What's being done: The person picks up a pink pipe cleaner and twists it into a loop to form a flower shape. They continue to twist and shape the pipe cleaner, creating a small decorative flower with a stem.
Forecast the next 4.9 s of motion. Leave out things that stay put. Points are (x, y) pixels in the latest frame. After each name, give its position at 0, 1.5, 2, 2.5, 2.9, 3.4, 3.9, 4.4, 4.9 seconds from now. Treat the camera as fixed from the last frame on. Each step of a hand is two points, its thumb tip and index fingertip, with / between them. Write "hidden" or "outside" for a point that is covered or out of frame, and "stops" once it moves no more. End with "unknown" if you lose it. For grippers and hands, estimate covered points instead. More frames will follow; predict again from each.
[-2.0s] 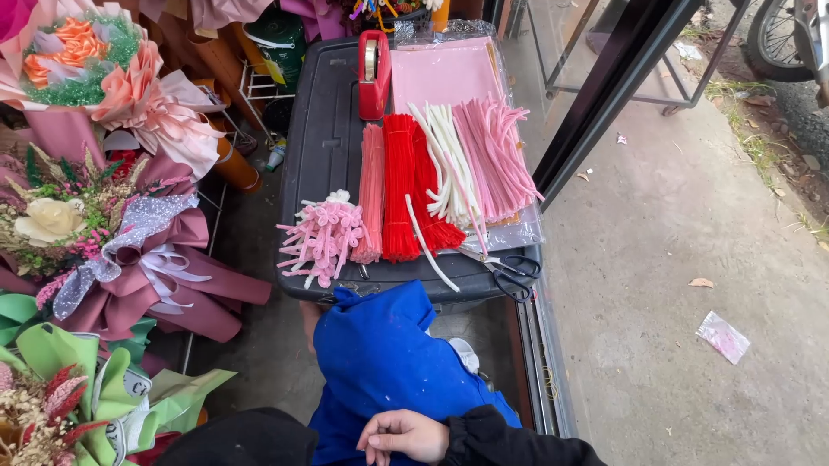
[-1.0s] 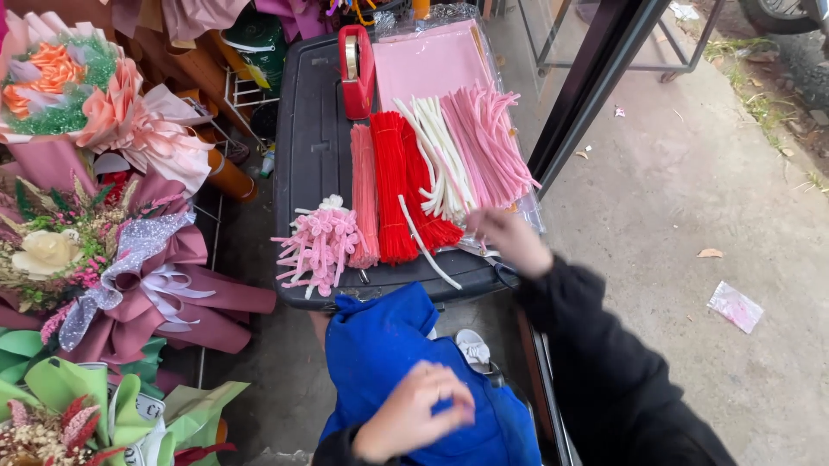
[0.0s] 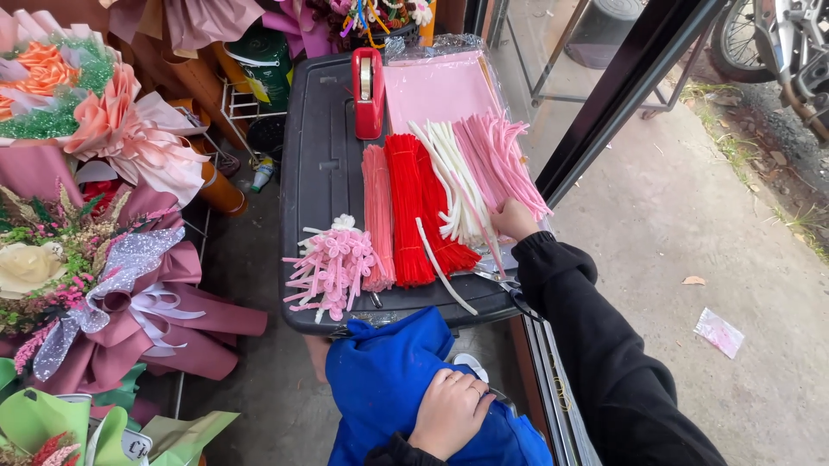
pink pipe cleaner: hidden (500, 155) (489, 173) (497, 318) (498, 425) (430, 434) outside outside outside
pink pipe cleaner: hidden (498, 162) (484, 181) (432, 360) outside outside stops
left hand: (491, 396)/(486, 392) (492, 394)/(487, 393) (492, 391)/(487, 390) (413, 377)/(417, 341) (381, 441)/(395, 428) (361, 441)/(334, 410) outside outside outside
right hand: (492, 217)/(494, 218) (532, 186)/(536, 192) (538, 205)/(522, 210) (525, 397)/(510, 398) outside outside outside outside outside

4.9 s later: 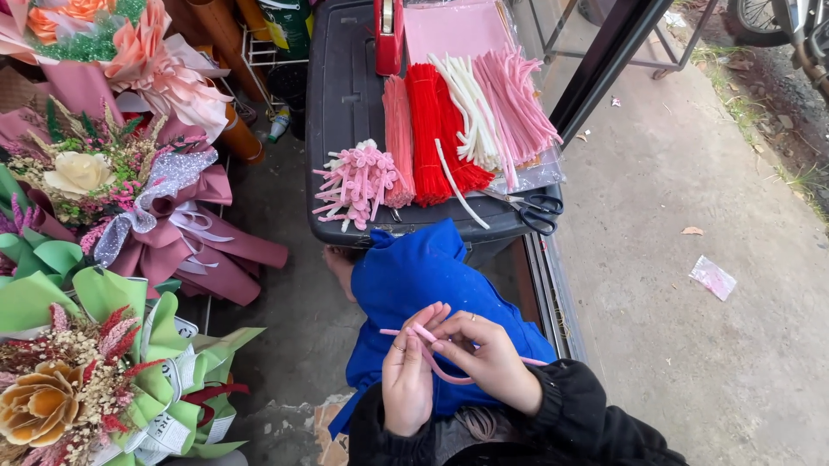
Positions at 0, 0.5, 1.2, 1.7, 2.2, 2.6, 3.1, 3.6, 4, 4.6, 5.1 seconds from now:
pink pipe cleaner: (453, 379) (456, 380) (436, 368) (422, 367) (420, 368) (416, 371) (423, 333) (424, 339) (459, 290) (456, 297) (455, 297)
pink pipe cleaner: (473, 348) (473, 348) (473, 348) (473, 348) (473, 348) (473, 348) (473, 348) (473, 348) (460, 342) (448, 333) (453, 328)
left hand: (413, 336)/(433, 310) (420, 335)/(444, 316) (353, 329)/(372, 333) (351, 333)/(367, 335) (350, 338)/(368, 339) (354, 342)/(370, 343) (419, 345)/(433, 318) (400, 337)/(408, 319) (420, 352)/(401, 336) (394, 331)/(400, 324) (346, 315)/(357, 310)
right hand: (437, 349)/(434, 340) (431, 355)/(429, 348) (460, 352)/(436, 367) (454, 371)/(429, 382) (449, 385)/(439, 393) (447, 397)/(442, 398) (461, 380)/(457, 380) (479, 361)/(472, 357) (489, 314)/(489, 306) (494, 332)/(491, 312) (561, 343)/(547, 333)

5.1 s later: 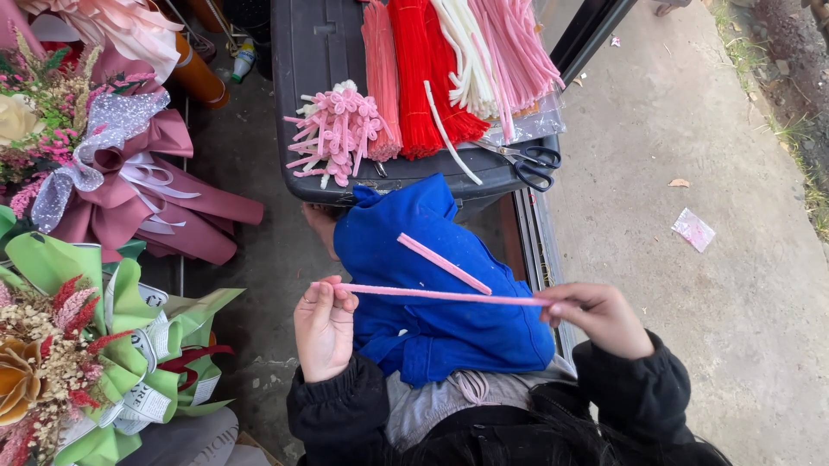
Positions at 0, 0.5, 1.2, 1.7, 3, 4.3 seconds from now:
pink pipe cleaner: (440, 295) (436, 341) (429, 336) (445, 344) (405, 333) (454, 303)
left hand: (324, 283)/(337, 277) (348, 286)/(369, 283) (416, 305)/(431, 286) (425, 307)/(451, 297) (356, 299)/(369, 300) (350, 313)/(361, 288)
right hand: (552, 307)/(538, 296) (516, 278)/(506, 285) (423, 318)/(422, 312) (431, 317)/(431, 311) (442, 353)/(425, 354) (479, 299)/(476, 294)

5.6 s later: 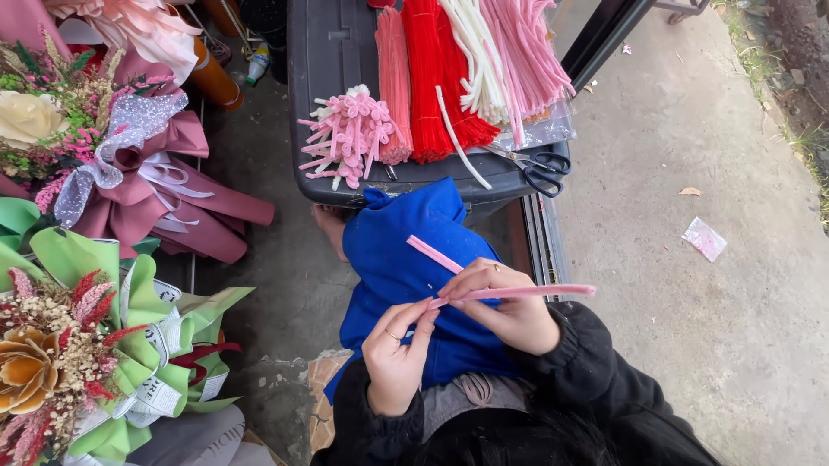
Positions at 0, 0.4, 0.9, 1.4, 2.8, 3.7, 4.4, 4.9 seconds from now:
pink pipe cleaner: (499, 293) (463, 282) (424, 298) (424, 305) (413, 306) (412, 301) (407, 296) (417, 298)
left hand: (438, 316)/(431, 300) (448, 325)/(446, 315) (422, 315)/(423, 304) (420, 319)/(424, 307) (414, 314)/(407, 309) (414, 311)/(408, 304) (407, 306)/(402, 300) (424, 310)/(423, 296)
right hand: (457, 304)/(457, 299) (459, 297)/(452, 291) (454, 285)/(451, 277) (441, 279)/(433, 267) (429, 322)/(427, 314) (424, 321)/(423, 311) (432, 327)/(419, 309) (445, 309)/(435, 302)

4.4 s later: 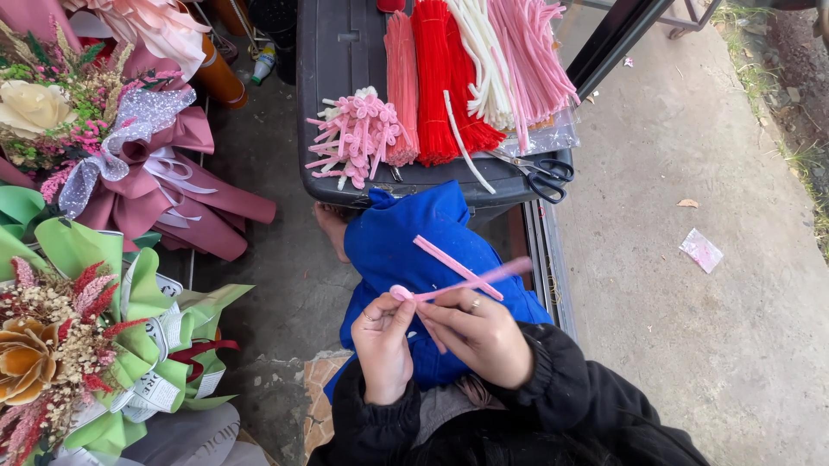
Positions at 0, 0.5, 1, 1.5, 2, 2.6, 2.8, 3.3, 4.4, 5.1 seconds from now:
pink pipe cleaner: (412, 298) (422, 300) (435, 308) (448, 322) (431, 310) (436, 305) (441, 325) (463, 346) (431, 299) (432, 297)
left hand: (410, 308)/(406, 302) (428, 312)/(427, 298) (439, 317)/(437, 316) (451, 335)/(448, 333) (436, 313)/(430, 322) (425, 316)/(434, 303) (437, 335)/(438, 333) (451, 347)/(449, 348) (424, 319)/(421, 292) (441, 305)/(435, 285)
right hand: (436, 329)/(424, 311) (450, 312)/(441, 304) (460, 318)/(453, 310) (448, 319)/(452, 327) (456, 308)/(460, 296) (449, 318)/(453, 311) (457, 333)/(453, 324) (457, 330)/(460, 337) (458, 303)/(452, 299) (451, 284)/(456, 286)

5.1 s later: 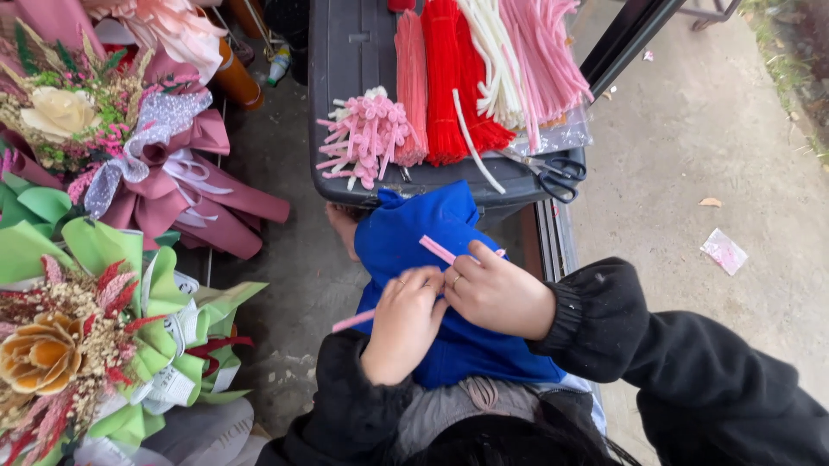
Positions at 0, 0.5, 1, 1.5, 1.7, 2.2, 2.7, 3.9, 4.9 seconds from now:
pink pipe cleaner: (438, 293) (451, 304) (446, 288) (431, 267) (431, 266) (437, 269) (438, 291) (466, 323) (454, 310)
left hand: (447, 300)/(441, 281) (448, 308)/(449, 303) (449, 293)/(448, 293) (439, 274)/(440, 282) (438, 273)/(442, 279) (433, 281)/(440, 270) (438, 295)/(436, 297) (464, 326)/(468, 335) (449, 317)/(450, 318)
right hand: (456, 279)/(462, 282) (453, 279)/(456, 279) (461, 264)/(459, 260) (451, 272)/(446, 270) (448, 274)/(441, 272) (445, 289)/(441, 278) (481, 286)/(466, 282) (467, 308)/(464, 316) (478, 298)/(472, 304)

